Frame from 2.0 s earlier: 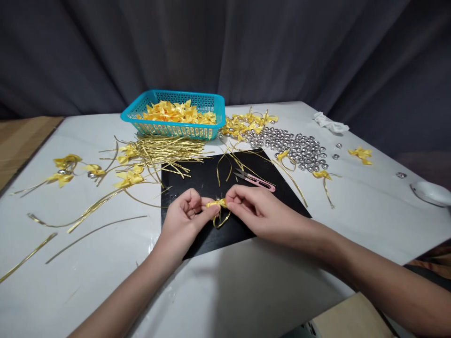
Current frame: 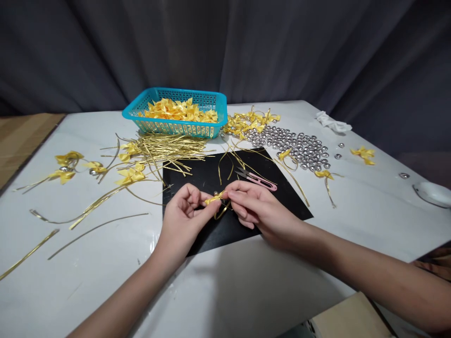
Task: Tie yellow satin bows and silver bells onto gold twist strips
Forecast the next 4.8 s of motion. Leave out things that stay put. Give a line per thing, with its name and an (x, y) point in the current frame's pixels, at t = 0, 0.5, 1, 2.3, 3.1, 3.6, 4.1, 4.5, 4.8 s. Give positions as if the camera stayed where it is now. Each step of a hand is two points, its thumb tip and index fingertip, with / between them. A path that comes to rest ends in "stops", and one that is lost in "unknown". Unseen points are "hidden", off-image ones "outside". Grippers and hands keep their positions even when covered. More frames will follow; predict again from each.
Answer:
yellow satin bow with silver bell and gold strip: (215, 199) (206, 189) (207, 190) (216, 190) (217, 189) (216, 190) (222, 198) (220, 202) (218, 216)
left hand: (224, 201)/(198, 205) (210, 192)/(188, 198) (212, 191)/(192, 195) (214, 191)/(200, 192) (213, 192)/(192, 194) (215, 194)/(185, 200) (219, 198)/(191, 201) (220, 203)/(194, 208) (226, 216)/(205, 216)
right hand: (224, 192)/(225, 198) (232, 191)/(237, 198) (259, 211)/(261, 217) (217, 202)/(218, 208) (218, 207)/(225, 215) (230, 192)/(232, 206) (229, 208)/(226, 193) (231, 207)/(229, 216) (227, 215)/(224, 221)

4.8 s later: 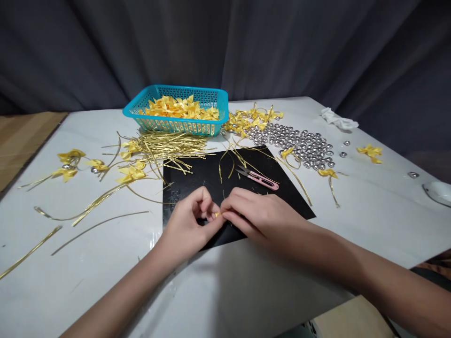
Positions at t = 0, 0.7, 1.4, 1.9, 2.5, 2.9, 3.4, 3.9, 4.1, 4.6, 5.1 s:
yellow satin bow with silver bell and gold strip: (218, 215) (234, 231) (241, 239) (241, 237) (225, 213) (223, 210) (221, 209) (232, 223) (232, 225) (224, 214) (220, 207)
left hand: (226, 215)/(205, 215) (236, 230)/(221, 224) (240, 239)/(219, 227) (241, 236)/(216, 224) (227, 211)/(198, 207) (225, 206)/(195, 204) (223, 206)/(195, 203) (230, 222)/(210, 215) (230, 226)/(210, 217) (227, 210)/(198, 207) (221, 204)/(192, 206)
right hand: (227, 214)/(224, 220) (232, 218)/(230, 226) (231, 222)/(234, 225) (232, 222)/(237, 232) (234, 212)/(240, 225) (244, 216)/(236, 227) (235, 206)/(233, 215) (230, 207)/(231, 214) (231, 209)/(233, 214) (234, 207)/(237, 217) (236, 221)/(226, 224)

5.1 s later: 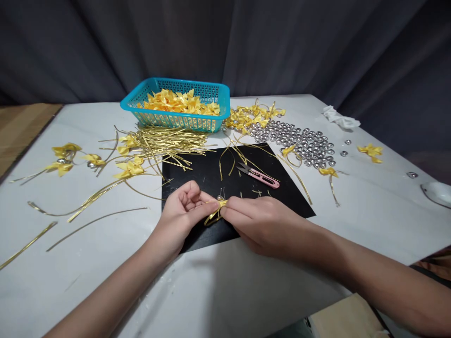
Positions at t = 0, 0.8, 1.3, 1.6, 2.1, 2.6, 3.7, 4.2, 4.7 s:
left hand: (222, 202)/(192, 203) (226, 204)/(197, 204) (227, 202)/(200, 200) (230, 204)/(203, 200) (226, 200)/(202, 200) (224, 198)/(212, 197) (226, 200)/(222, 203) stops
right hand: (236, 219)/(226, 222) (216, 202)/(223, 201) (219, 195)/(220, 203) (221, 193)/(224, 202) (222, 193)/(223, 201) (220, 195)/(224, 203) (221, 189)/(227, 197) (221, 194)/(224, 196) (223, 187)/(225, 191)

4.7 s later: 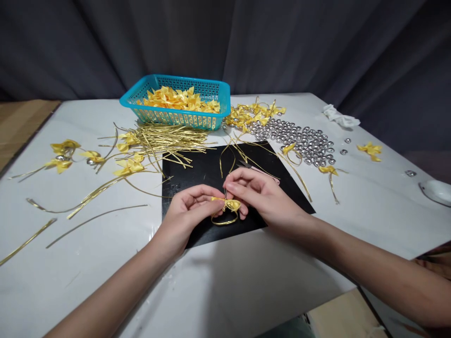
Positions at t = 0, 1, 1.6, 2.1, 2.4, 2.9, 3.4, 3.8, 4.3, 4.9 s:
yellow satin bow with silver bell and gold strip: (229, 205) (229, 207) (231, 211) (235, 223) (230, 209) (222, 188) (221, 191) (220, 189) (220, 187) (214, 185)
left hand: (227, 201)/(224, 201) (228, 207)/(223, 204) (230, 209)/(237, 204) (234, 218)/(243, 235) (232, 205)/(238, 208) (224, 190)/(218, 183) (222, 190)/(222, 188) (219, 188)/(216, 189) (216, 185)/(215, 183) (213, 183)/(201, 174)
right hand: (224, 184)/(225, 188) (235, 170)/(236, 174) (247, 156)/(249, 162) (256, 145)/(259, 150) (262, 142)/(266, 153) (235, 186)/(240, 199) (223, 195)/(224, 199) (222, 198)/(223, 202) (225, 200)/(223, 202) (226, 195)/(225, 200)

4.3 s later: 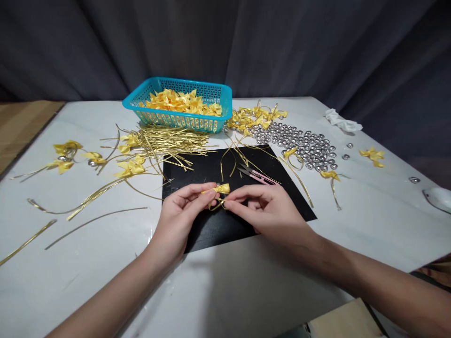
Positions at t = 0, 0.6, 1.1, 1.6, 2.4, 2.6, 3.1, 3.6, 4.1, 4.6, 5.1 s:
yellow satin bow with silver bell and gold strip: (221, 191) (215, 189) (217, 204) (230, 220) (222, 208) (220, 204) (221, 198) (222, 194) (220, 194) (221, 197) (206, 187)
left hand: (217, 189)/(216, 187) (214, 187)/(203, 178) (227, 202)/(204, 193) (231, 216)/(212, 209) (229, 206)/(200, 202) (225, 203)/(202, 205) (225, 200)/(197, 196) (223, 196)/(197, 194) (223, 197)/(198, 198) (226, 201)/(200, 204) (215, 191)/(192, 193)
right hand: (226, 204)/(223, 206) (227, 199)/(226, 204) (230, 204)/(221, 208) (226, 211)/(223, 214) (234, 208)/(225, 212) (235, 209)/(224, 214) (234, 207)/(220, 207) (232, 203)/(220, 203) (230, 204)/(218, 200) (231, 204)/(221, 202) (235, 199)/(225, 199)

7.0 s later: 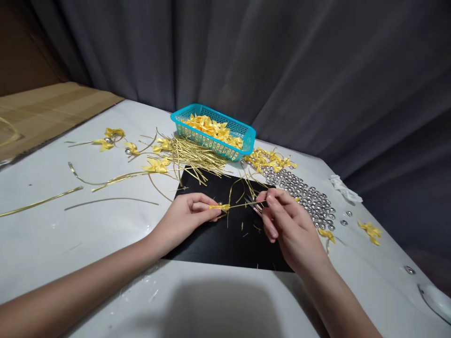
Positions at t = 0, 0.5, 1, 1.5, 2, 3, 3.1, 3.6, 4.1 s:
yellow satin bow with silver bell and gold strip: (223, 207) (221, 203) (226, 212) (223, 210) (223, 207) (227, 238) (227, 239) (228, 228) (225, 215)
left hand: (224, 209)/(221, 209) (224, 205)/(221, 205) (230, 214)/(230, 222) (226, 210)/(225, 219) (225, 208)/(225, 215) (229, 237)/(224, 248) (229, 239)/(226, 249) (231, 227)/(227, 237) (230, 215)/(227, 225)
right hand: (266, 195)/(262, 200) (244, 209)/(243, 215) (229, 214)/(233, 228) (218, 223)/(221, 234) (217, 222)/(220, 221) (227, 227)/(225, 230) (226, 231)/(228, 233) (231, 221)/(237, 225) (236, 225)/(230, 230)

